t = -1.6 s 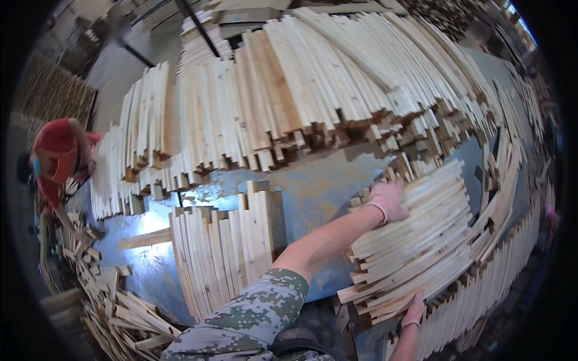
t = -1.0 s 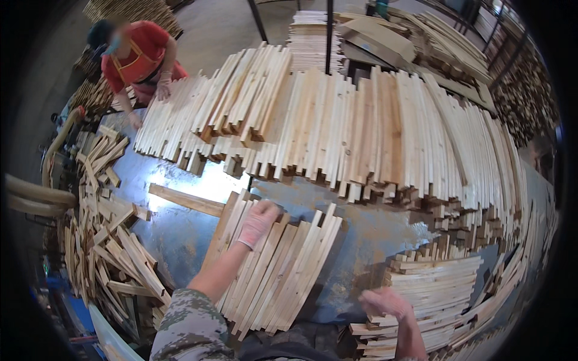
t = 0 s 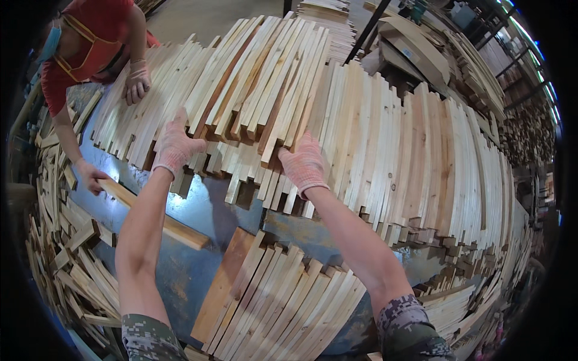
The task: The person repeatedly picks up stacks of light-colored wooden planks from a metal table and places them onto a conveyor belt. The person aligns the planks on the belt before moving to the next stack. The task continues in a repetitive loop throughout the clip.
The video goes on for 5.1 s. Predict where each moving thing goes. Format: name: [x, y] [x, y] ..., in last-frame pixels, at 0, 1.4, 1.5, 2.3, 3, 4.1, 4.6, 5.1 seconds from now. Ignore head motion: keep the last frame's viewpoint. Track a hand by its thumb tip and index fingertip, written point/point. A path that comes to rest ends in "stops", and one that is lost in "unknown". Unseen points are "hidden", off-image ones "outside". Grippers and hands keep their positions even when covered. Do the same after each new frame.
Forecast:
bundle of pale planks with reddish-brown strips: [260, 81] [274, 245] [274, 247] [277, 313] [402, 351] [440, 335] stops
left hand: [201, 145]/[180, 111] [222, 269]/[215, 262] [223, 267]/[220, 260] [227, 347]/[214, 321] outside [405, 356]/[389, 352] [200, 295]/[180, 279] [219, 296]/[208, 276]
right hand: [285, 151]/[311, 132] [326, 261]/[335, 256] [326, 260]/[336, 254] [319, 322]/[334, 306] outside/[417, 360] [445, 342]/[457, 335] [335, 332]/[355, 318] [331, 325]/[347, 312]

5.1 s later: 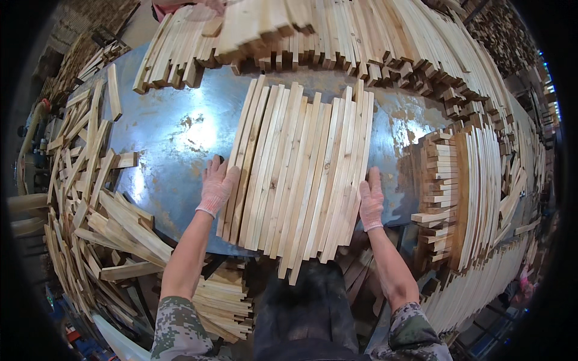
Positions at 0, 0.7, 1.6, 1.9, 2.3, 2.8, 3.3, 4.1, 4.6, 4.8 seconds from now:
bundle of thick pale knotty planks: [298, 173] [317, 228] outside hidden hidden outside outside outside outside outside
left hand: [240, 172]/[227, 160] [278, 235]/[276, 222] outside unknown
right hand: [361, 182]/[373, 168] [375, 238]/[369, 224] outside outside unknown

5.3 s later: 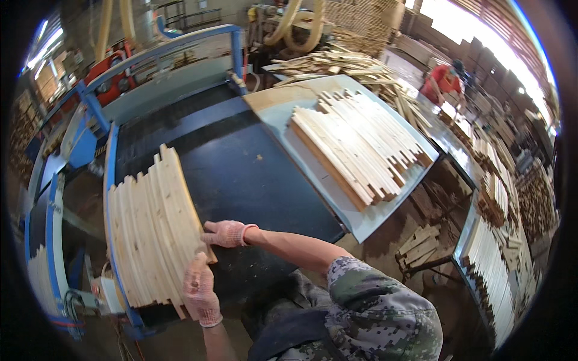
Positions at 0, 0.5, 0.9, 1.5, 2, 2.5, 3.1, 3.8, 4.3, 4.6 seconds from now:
bundle of pale wooden planks: [348, 149] [348, 149] [348, 151] [322, 158] [250, 192] [256, 188] [223, 108] stops
single pale wooden plank: hidden hidden hidden hidden [286, 170] [286, 176] [298, 157] [302, 158] [339, 157] [324, 162]
left hand: [208, 271]/[202, 257] [320, 217]/[309, 201] [349, 193]/[326, 176] [328, 203]/[299, 188] [231, 254]/[201, 247] [194, 268]/[174, 262] [116, 287]/[96, 291] [117, 301]/[97, 296] [266, 226]/[262, 213] [333, 198]/[316, 184]
right hand: [206, 236]/[209, 225] [374, 153]/[385, 142] [413, 159]/[410, 160] [359, 135]/[364, 141] [288, 170]/[297, 169] [298, 171]/[299, 175] [332, 206]/[318, 187] [334, 194]/[331, 184] [364, 193]/[365, 186] [362, 194]/[361, 188]

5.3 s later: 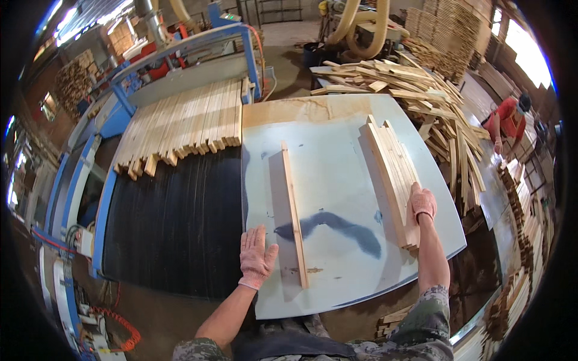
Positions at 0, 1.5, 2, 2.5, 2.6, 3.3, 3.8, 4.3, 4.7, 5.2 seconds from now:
small bunch of pale planks: [396, 180] [282, 202] stops
left hand: [278, 247]/[262, 227] [305, 282]/[319, 261] [303, 314]/[302, 312] [345, 312]/[342, 312] [369, 311]/[366, 311] [432, 332]/[429, 331] [451, 327]/[445, 320] [461, 320]/[455, 315] [444, 335]/[438, 331] [429, 341]/[423, 338]
right hand: [418, 184]/[420, 196] outside outside outside outside outside outside outside outside outside

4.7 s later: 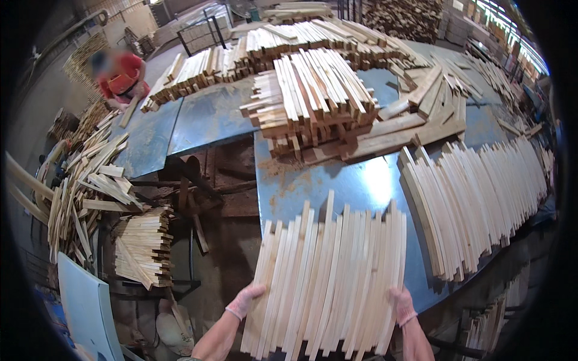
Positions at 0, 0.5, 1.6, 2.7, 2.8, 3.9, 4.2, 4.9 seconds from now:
bundle of thin pale planks: [327, 282] [311, 306] [89, 342] [98, 322] [100, 327] hidden hidden hidden
left hand: [264, 289]/[270, 281] [251, 326]/[259, 317] unknown
right hand: [392, 289]/[390, 279] [384, 314]/[375, 307] [120, 289]/[128, 291] [85, 273]/[88, 274] [85, 278]/[88, 279] unknown

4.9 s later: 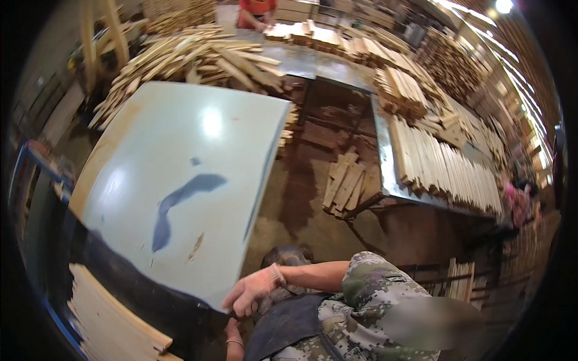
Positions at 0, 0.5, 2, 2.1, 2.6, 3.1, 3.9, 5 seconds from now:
bundle of thin pale planks: [423, 161] [423, 161] [423, 161] [423, 161] [417, 152] [414, 154] [405, 161] [288, 158]
left hand: [233, 317]/[239, 321] [252, 281]/[254, 286] [334, 181]/[332, 185] [348, 172]/[342, 175] [375, 144]/[367, 151] [369, 131]/[364, 139] [371, 171]/[368, 176] [244, 198]/[248, 195]
right hand: [239, 309]/[231, 310] [355, 254]/[355, 257] [434, 194]/[441, 201] [435, 193]/[441, 201] [428, 197]/[430, 200] [426, 167]/[428, 171] [423, 187]/[415, 190] [335, 132]/[331, 134]

